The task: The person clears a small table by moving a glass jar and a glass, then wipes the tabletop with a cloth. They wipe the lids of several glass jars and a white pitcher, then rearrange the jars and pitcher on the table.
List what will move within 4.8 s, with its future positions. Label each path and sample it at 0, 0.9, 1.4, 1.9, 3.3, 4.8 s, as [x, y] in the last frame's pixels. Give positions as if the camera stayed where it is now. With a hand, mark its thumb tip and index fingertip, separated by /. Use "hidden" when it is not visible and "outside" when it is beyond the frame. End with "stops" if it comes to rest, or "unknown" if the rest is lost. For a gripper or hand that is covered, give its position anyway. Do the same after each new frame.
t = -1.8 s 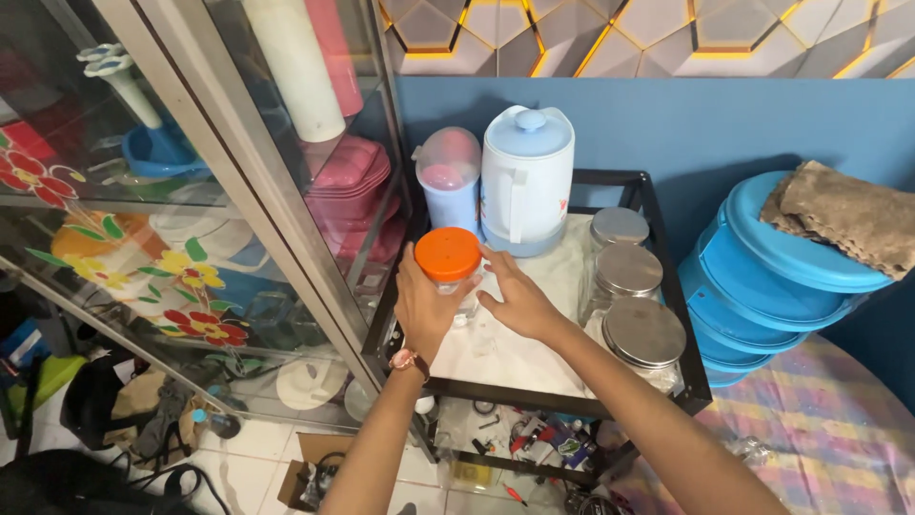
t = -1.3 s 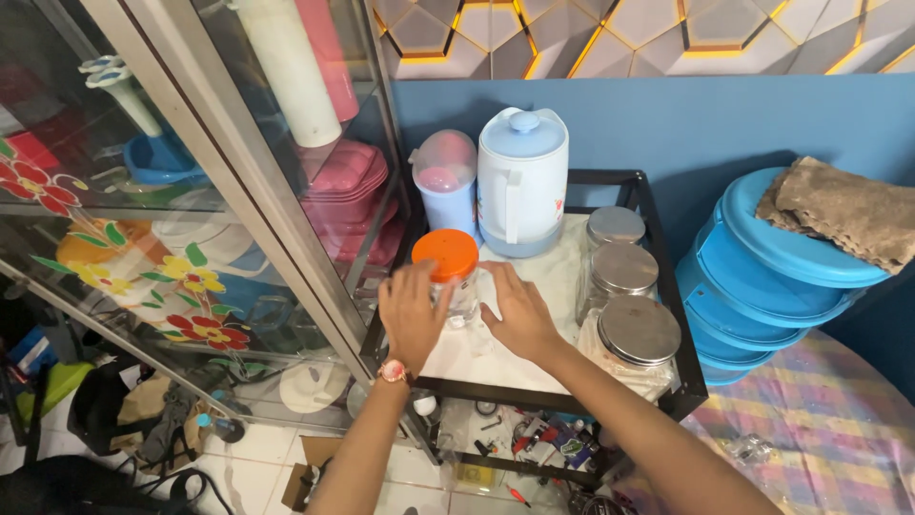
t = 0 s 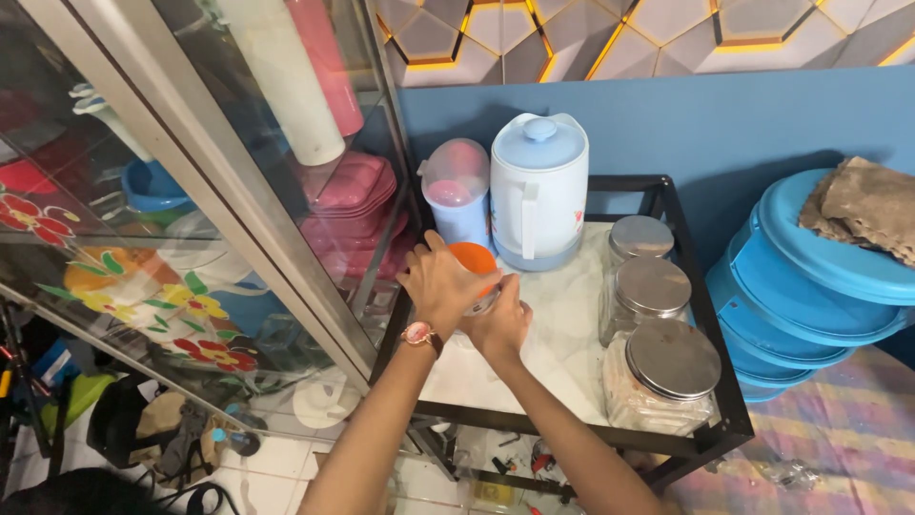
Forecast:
clear jar with orange lid: [470, 282] [471, 280] [467, 286] [472, 284] [450, 274] [434, 290]
left hand: [501, 275]/[436, 244] [503, 271]/[443, 254] [489, 298]/[458, 246] [501, 290]/[460, 270] [441, 284]/[452, 222] [851, 418]/[870, 395]
right hand: [444, 313]/[495, 281] [444, 316]/[494, 283] [441, 318]/[492, 285] [446, 319]/[497, 286] [517, 335]/[521, 324] [859, 399]/[866, 386]

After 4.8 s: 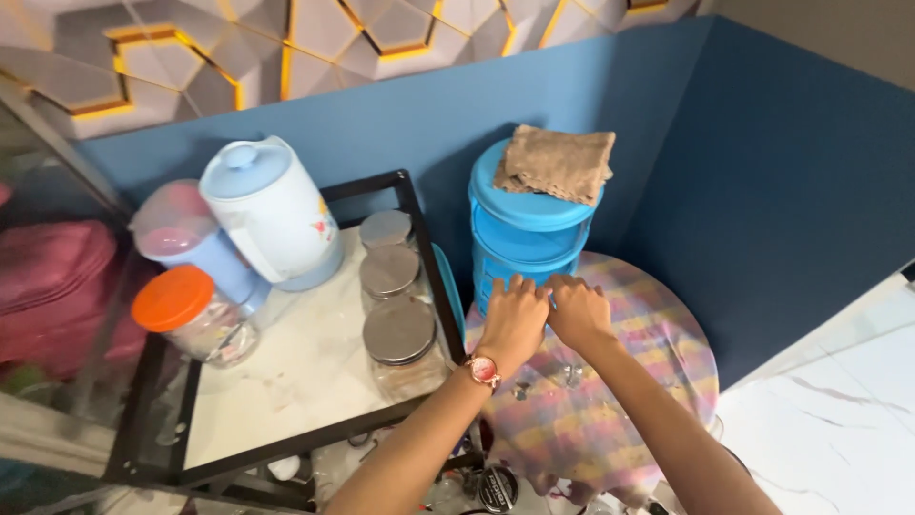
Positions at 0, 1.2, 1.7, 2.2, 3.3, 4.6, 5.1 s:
small clear glass: [573, 375] [578, 366] [576, 372] [581, 349] [493, 286] [249, 359] [242, 366]
small clear glass: [560, 376] [562, 359] [561, 361] [559, 342] [459, 285] hidden hidden
left hand: [533, 316]/[540, 295] [564, 367]/[568, 356] [559, 374]/[569, 357] [559, 355]/[562, 348] [478, 283]/[456, 285] [181, 362]/[177, 360] [191, 347]/[177, 343]
right hand: [549, 299]/[552, 289] [577, 383]/[576, 356] [574, 384]/[575, 360] [578, 363]/[578, 338] [480, 299]/[487, 261] [251, 381]/[232, 346] [245, 384]/[232, 361]

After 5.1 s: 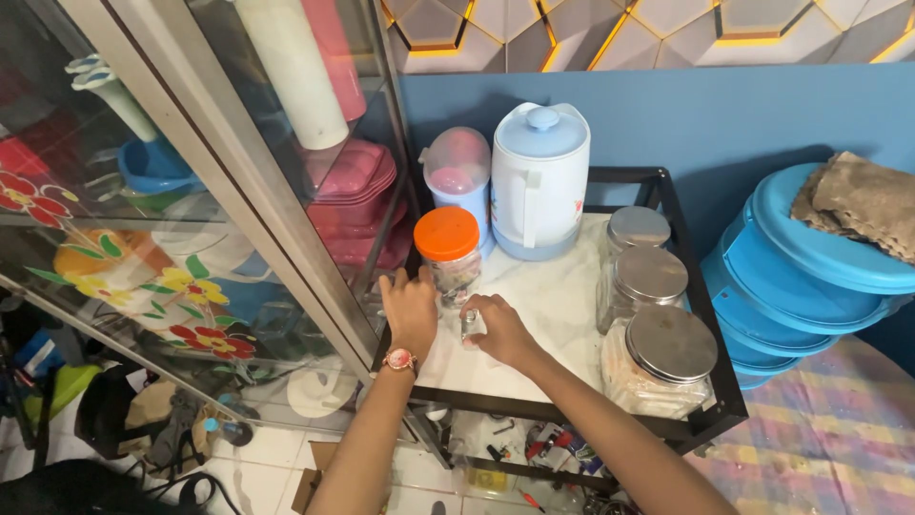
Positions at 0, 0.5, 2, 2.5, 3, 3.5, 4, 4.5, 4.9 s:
small clear glass: [470, 325] [438, 337] [418, 333] stops
brown cloth: [859, 205] [859, 205] [859, 205] [859, 205] [881, 206] [866, 169] [652, 287] [650, 329] [640, 338]
left hand: [435, 291]/[427, 283] [434, 291]/[431, 280] [739, 290]/[736, 289] [735, 294]/[730, 293] [732, 298]/[726, 296] [752, 288]/[736, 260] [658, 289]/[664, 254] [668, 380]/[677, 320] [666, 392]/[694, 360]
right hand: [468, 343]/[465, 317] [433, 348]/[434, 315] [792, 290]/[793, 277] [862, 250]/[884, 225] [909, 214]/outside outside [697, 291]/[705, 268] [653, 375]/[659, 330] [651, 370]/[678, 318]

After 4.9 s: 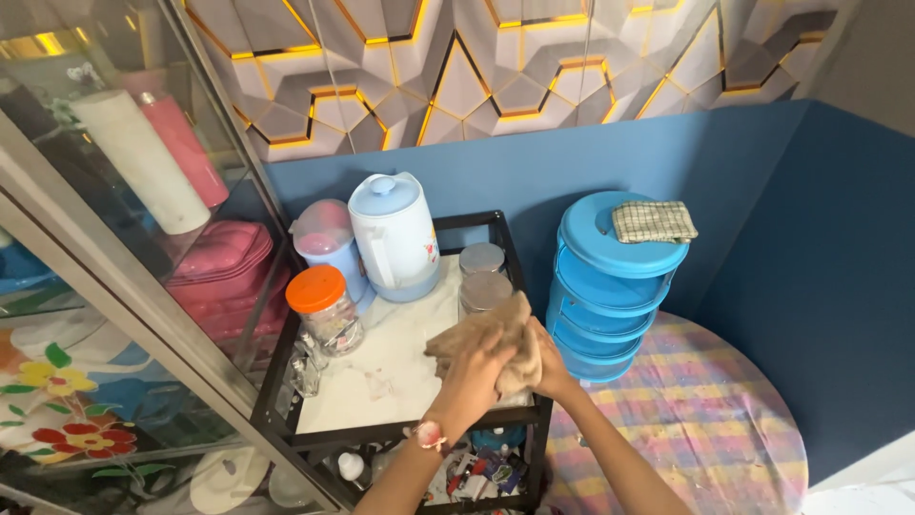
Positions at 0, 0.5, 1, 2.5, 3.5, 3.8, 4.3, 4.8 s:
brown cloth: [490, 345] [495, 340] [467, 363] [487, 412] [504, 349] [498, 362] [428, 301] [503, 299]
left hand: [502, 380]/[515, 349] [500, 355]/[509, 327] [475, 383]/[453, 341] [483, 443]/[516, 409] [528, 374]/[521, 321] [508, 389]/[511, 340] [418, 296]/[427, 287] [487, 318]/[499, 280]
right hand: [504, 370]/[515, 323] [492, 384]/[504, 320] [492, 382]/[510, 311] [511, 334]/[510, 320] [529, 386]/[526, 352] [512, 387]/[519, 324] [533, 309]/[529, 298] [531, 312]/[531, 291]

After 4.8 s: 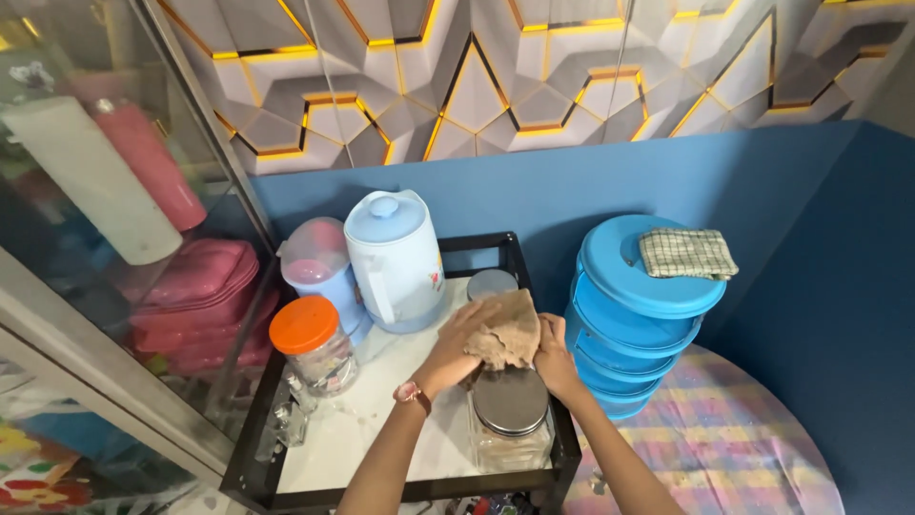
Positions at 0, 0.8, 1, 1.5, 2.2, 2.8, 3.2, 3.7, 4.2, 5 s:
brown cloth: [502, 329] [505, 325] [508, 326] [494, 340] [500, 318] [497, 322] [497, 317] [501, 319] [493, 322] [467, 321]
left hand: [484, 349]/[498, 307] [498, 351]/[496, 315] [494, 331]/[496, 308] [555, 371]/[522, 362] [493, 343]/[517, 334] [492, 347]/[513, 348] [476, 334]/[497, 324] [495, 337]/[516, 333] [507, 347]/[511, 347] [457, 306]/[466, 298]
right hand: [533, 340]/[533, 316] [525, 353]/[530, 320] [531, 343]/[527, 317] [512, 351]/[518, 322] [527, 347]/[524, 322] [518, 356]/[519, 326] [530, 343]/[527, 319] [531, 344]/[529, 325] [531, 349]/[528, 323] [528, 339]/[524, 317]

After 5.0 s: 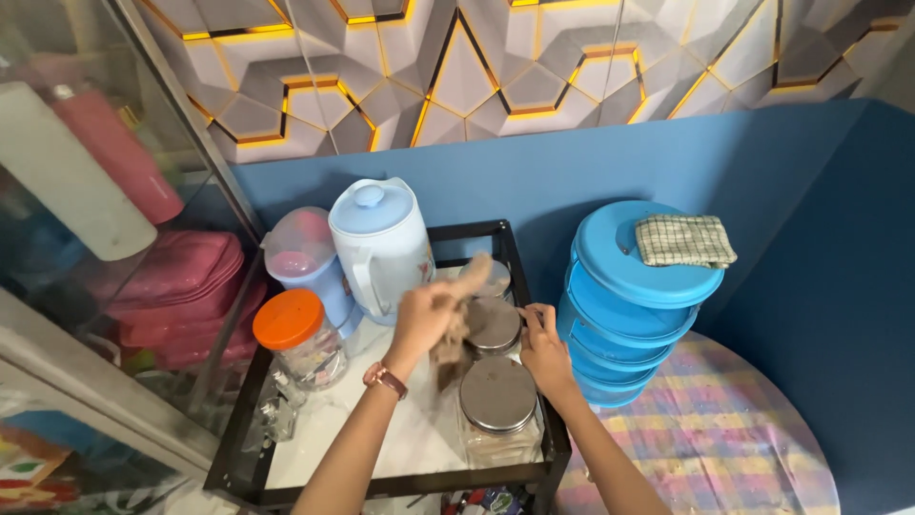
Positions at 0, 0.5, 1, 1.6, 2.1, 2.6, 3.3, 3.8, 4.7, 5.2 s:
brown cloth: [460, 315] [497, 273] [482, 273] [476, 264] [485, 261] [487, 262] [382, 391] [379, 399] stops
left hand: [450, 299]/[459, 291] [514, 294]/[509, 278] [490, 279]/[490, 278] [487, 268]/[477, 268] [502, 291]/[475, 257] [486, 272]/[482, 254] [428, 404]/[400, 381] [498, 297]/[479, 283] [503, 298]/[483, 285] [501, 285]/[481, 271]

